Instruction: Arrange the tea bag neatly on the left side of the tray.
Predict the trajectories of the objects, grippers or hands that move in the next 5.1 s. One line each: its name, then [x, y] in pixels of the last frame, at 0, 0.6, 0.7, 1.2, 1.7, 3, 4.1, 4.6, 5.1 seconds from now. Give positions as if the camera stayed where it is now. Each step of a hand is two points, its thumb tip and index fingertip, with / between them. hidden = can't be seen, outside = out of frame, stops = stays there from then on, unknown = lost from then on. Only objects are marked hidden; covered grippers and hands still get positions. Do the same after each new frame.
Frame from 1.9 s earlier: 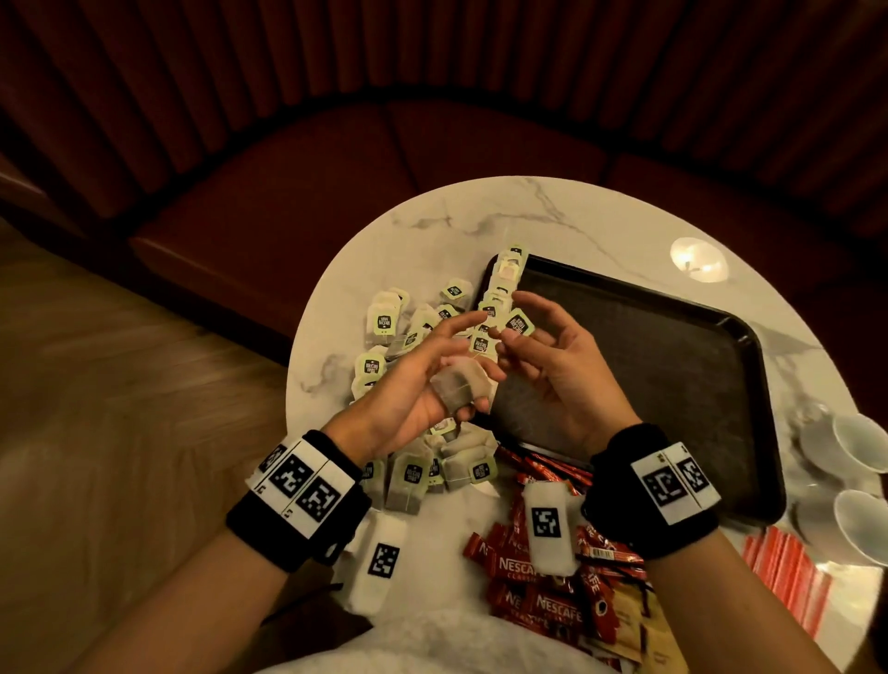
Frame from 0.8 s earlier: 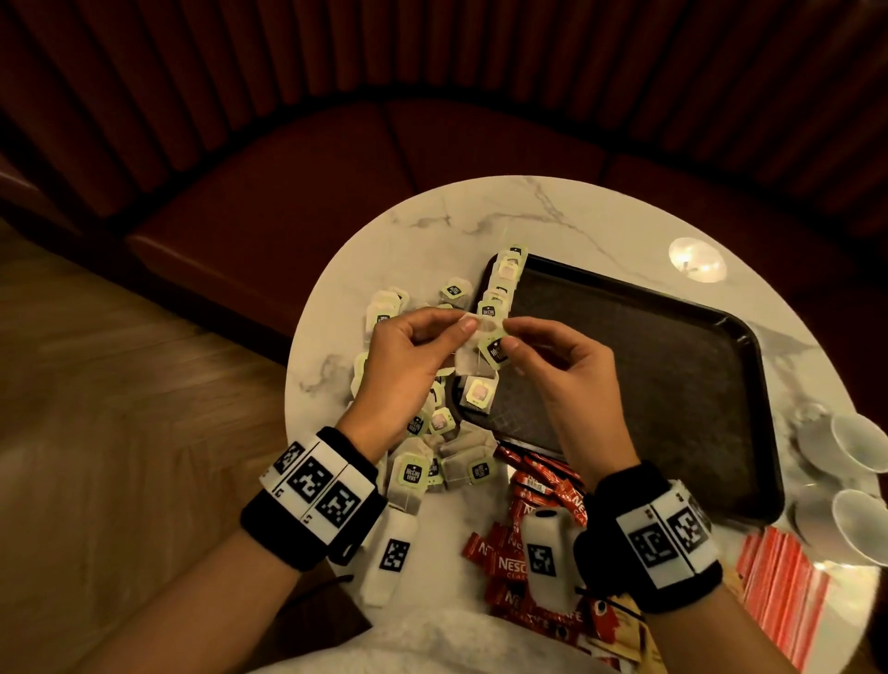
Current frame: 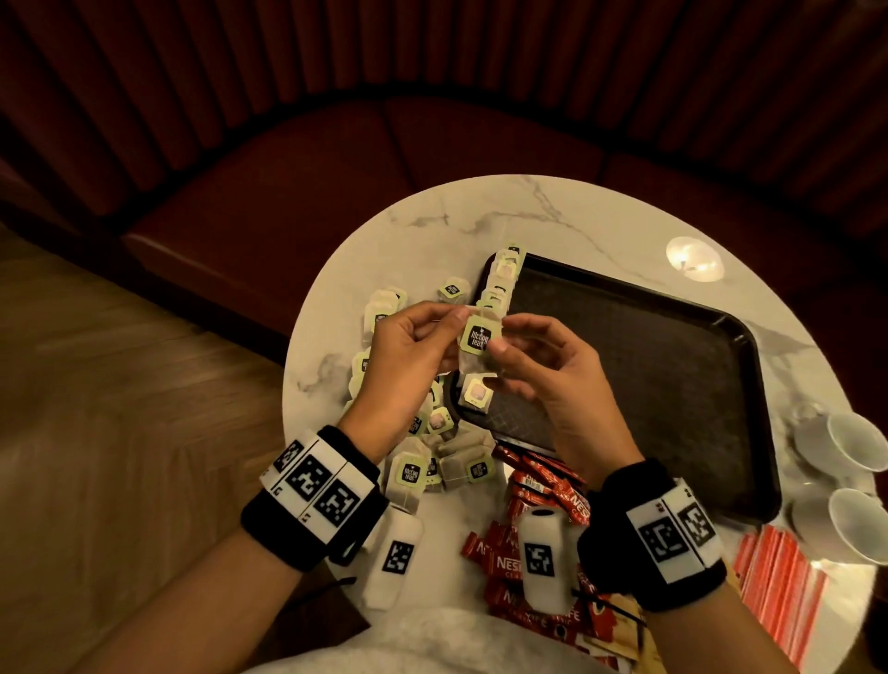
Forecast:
tea bag with green tag: [479, 339] [512, 314] [532, 294] [537, 268] stops
bunch of tea bags: [463, 454] [463, 454] [463, 454] [463, 454] [463, 454] [451, 472] [476, 411] [464, 410] [449, 372]
left hand: [460, 314]/[472, 308] [454, 316]/[468, 313] [450, 334]/[464, 331] [431, 408]/[432, 396] [412, 444]/[421, 429] [409, 476]/[432, 412] [474, 375]/[500, 371] [492, 391]/[507, 385] [476, 351]/[475, 340]
right hand: [498, 347]/[502, 324] [525, 336]/[523, 324] [541, 316]/[540, 305] [538, 279]/[541, 278] [516, 324]/[509, 318] [471, 464]/[456, 437] [494, 388]/[472, 345] [471, 378]/[470, 331] [469, 403]/[472, 415]

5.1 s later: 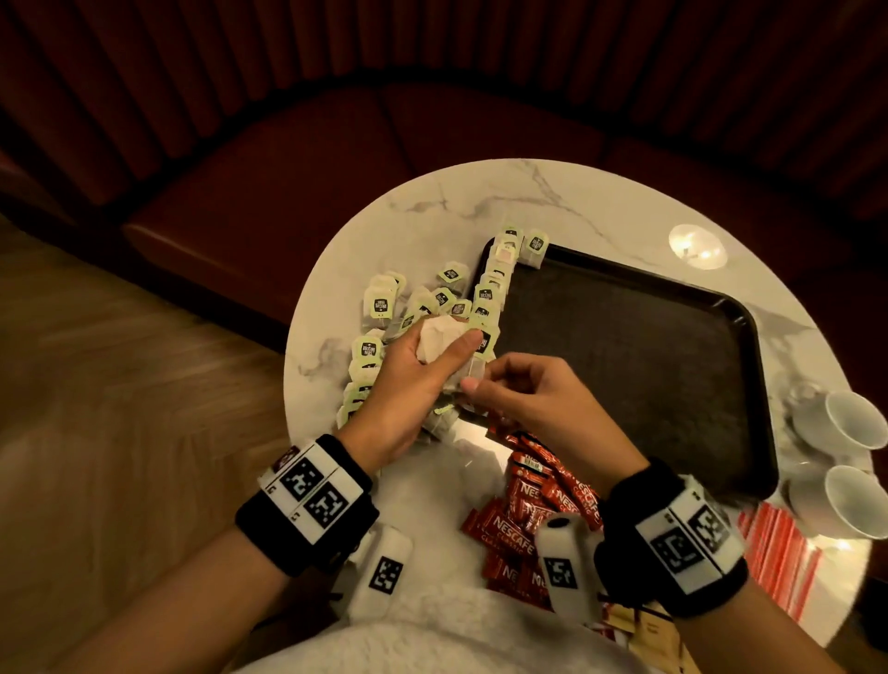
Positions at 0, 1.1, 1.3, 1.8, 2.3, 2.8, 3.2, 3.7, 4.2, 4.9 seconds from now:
bunch of tea bags: [447, 350] [453, 340] [450, 336] [436, 346] [422, 360] [416, 358] [417, 338] [430, 340] [431, 330] [434, 325]
tea bag with green tag: hidden [504, 305] [506, 319] [545, 289] [539, 262] [534, 257] [535, 249] stops
tea bag with green tag: hidden hidden hidden hidden hidden hidden hidden [447, 316] [479, 280] [478, 272]
left hand: [473, 330]/[473, 319] [489, 333]/[486, 314] [482, 323]/[485, 309] [465, 333]/[470, 326] [452, 351]/[453, 348] [445, 348]/[446, 346] [440, 315]/[447, 320] [415, 285]/[464, 300] [462, 312]/[461, 309] [459, 302]/[462, 307]
right hand: [467, 380]/[469, 393] [536, 335]/[528, 316] [535, 337]/[525, 321] [554, 309]/[549, 301] [543, 271]/[546, 273] [540, 280]/[541, 270] [501, 290]/[491, 289] [457, 340]/[455, 343] [493, 317]/[491, 314] [495, 309]/[488, 309]

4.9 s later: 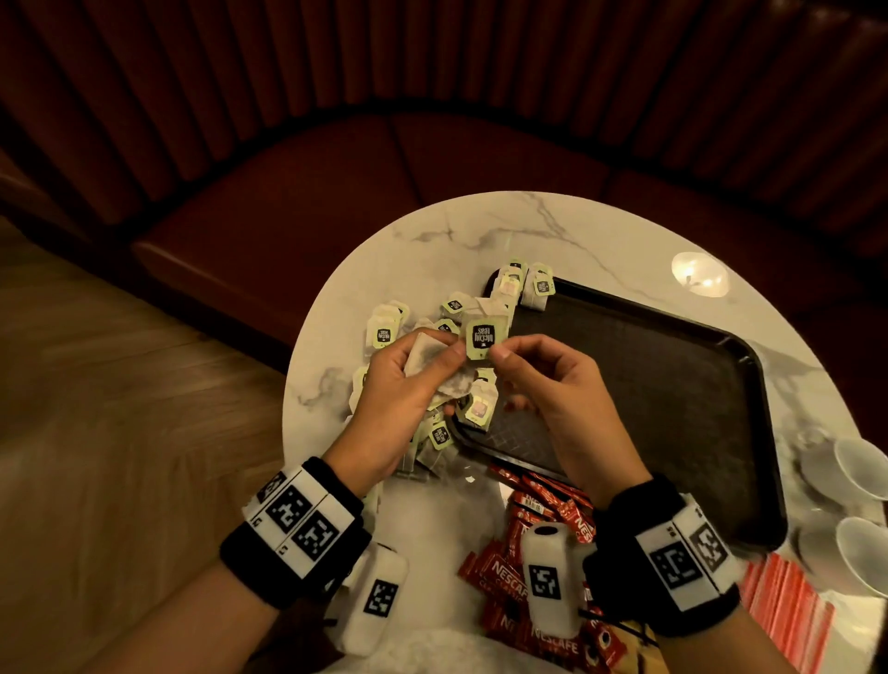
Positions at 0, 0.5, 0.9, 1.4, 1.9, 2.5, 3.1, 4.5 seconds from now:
bunch of tea bags: [437, 366] [443, 366] [430, 391] [427, 391] [424, 383] [433, 382] [436, 376] [463, 387]
tea bag with green tag: [484, 331] [495, 323] [551, 311] [534, 298] stops
tea bag with green tag: hidden hidden hidden hidden [429, 379] [450, 358] [485, 344] [478, 317]
left hand: [463, 343]/[466, 348] [456, 337]/[471, 339] [442, 367]/[454, 364] [439, 371]/[451, 368] [421, 341]/[447, 356] [419, 317]/[457, 323] [474, 367]/[480, 353] [476, 336]/[489, 316]
right hand: [498, 352]/[492, 351] [510, 354]/[502, 335] [553, 333]/[555, 323] [531, 315]/[545, 310] [540, 302]/[545, 293] [473, 357]/[466, 354] [521, 316]/[493, 319] [501, 355]/[500, 343]

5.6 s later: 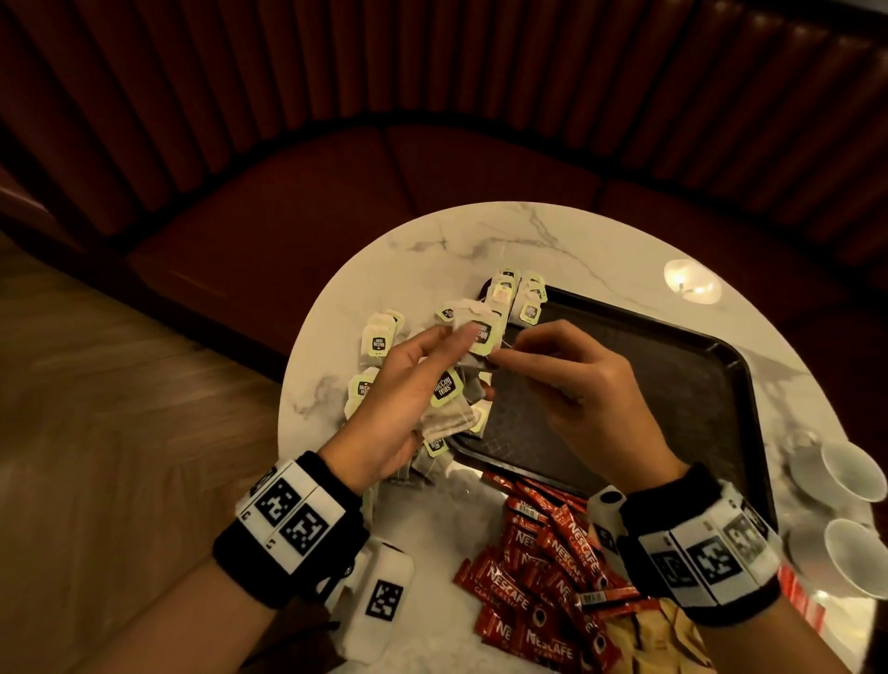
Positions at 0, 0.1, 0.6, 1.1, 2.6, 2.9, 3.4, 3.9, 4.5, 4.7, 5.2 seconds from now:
bunch of tea bags: [447, 406] [445, 405] [449, 410] [456, 422] [461, 435] [457, 433] [459, 423] [456, 423] [455, 421] [451, 415] [437, 424]
tea bag with green tag: [479, 327] [474, 332] [475, 331] [493, 350] [514, 368] [511, 375] [501, 354] [521, 352] [520, 359] [517, 353] [540, 329]
left hand: [470, 327]/[490, 332] [476, 341]/[487, 338] [481, 344]/[485, 332] [498, 364]/[512, 344] [509, 361]/[539, 359] [503, 341]/[527, 357] [487, 331]/[507, 339] [493, 343]/[502, 333] [499, 345]/[504, 336] [494, 343]/[500, 332] [453, 341]/[473, 360]
right hand: [527, 374]/[492, 346] [527, 377]/[493, 351] [519, 377]/[501, 361] [525, 344]/[506, 325] [534, 349]/[522, 333] [533, 356]/[521, 335] [518, 373]/[514, 359] [535, 367]/[526, 344] [540, 378]/[532, 356] [535, 373]/[527, 353] [549, 347]/[550, 341]

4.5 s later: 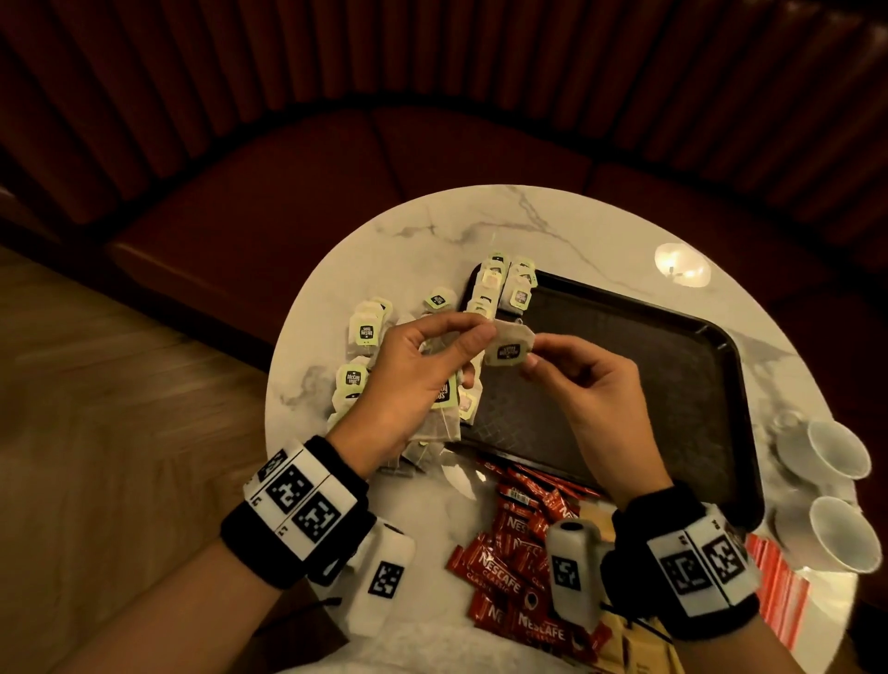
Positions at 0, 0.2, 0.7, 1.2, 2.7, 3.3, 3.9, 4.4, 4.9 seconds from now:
bunch of tea bags: [443, 409] [439, 403] [425, 412] [411, 418] [427, 379] [419, 401] [415, 405] [435, 361] [464, 338]
tea bag with green tag: [508, 345] [505, 339] [530, 314] [512, 309] [515, 295] stops
tea bag with green tag: hidden hidden hidden hidden [492, 330] [514, 319] stops
tea bag with green tag: hidden hidden hidden hidden hidden hidden hidden [437, 386] [454, 365]
left hand: [486, 330]/[491, 321] [482, 329]/[488, 317] [440, 328]/[461, 347] [426, 337]/[445, 359] [474, 339]/[474, 330] [445, 356]/[457, 364] [427, 343]/[447, 354] [431, 340]/[440, 313] [446, 320]/[461, 318]
right hand: [529, 364]/[521, 341] [524, 359]/[515, 338] [539, 332]/[540, 326] [516, 320]/[522, 315] [510, 357]/[502, 343] [522, 335]/[521, 337] [495, 341]/[494, 341] [440, 385]/[456, 358] [470, 371]/[469, 352]

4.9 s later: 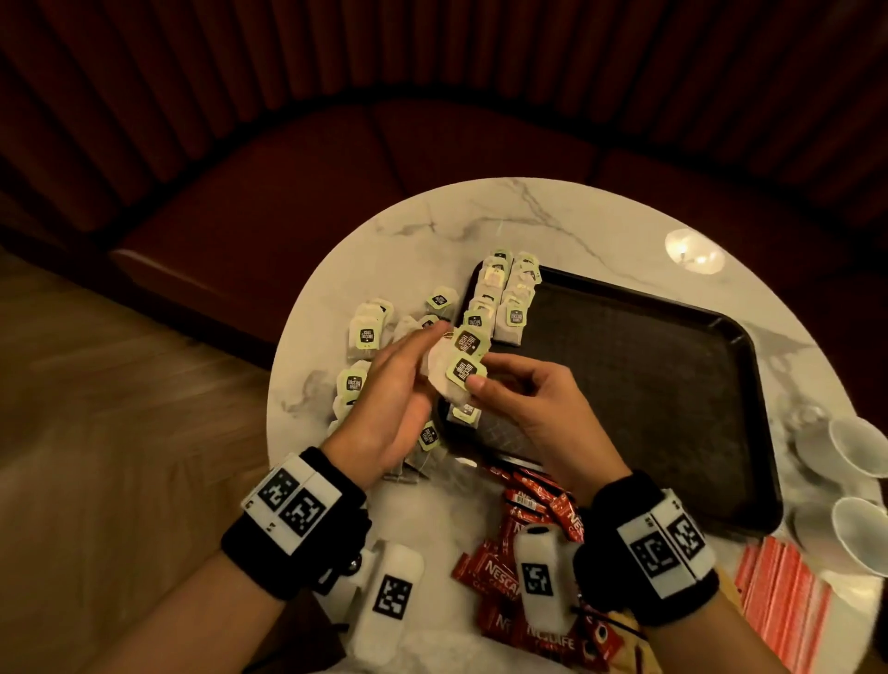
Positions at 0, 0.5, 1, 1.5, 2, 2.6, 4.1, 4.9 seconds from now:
bunch of tea bags: [463, 343] [434, 347] [417, 350] [420, 350] [424, 350] [417, 348] [410, 339] [455, 382]
tea bag with green tag: [454, 371] [456, 383] [478, 331] [477, 326] [473, 321] [468, 314] [463, 308] [512, 371]
left hand: [444, 325]/[460, 322] [423, 327]/[445, 318] [459, 330]/[472, 329] [455, 321]/[480, 324] [477, 337]/[483, 321] [473, 329]/[480, 324] [468, 322]/[469, 306] [511, 368]/[527, 370]
right hand: [470, 378]/[470, 356] [480, 390]/[474, 386] [498, 364]/[501, 338] [507, 355]/[499, 333] [518, 350]/[517, 330] [535, 349]/[537, 325] [537, 335]/[517, 340] [536, 325]/[515, 334]

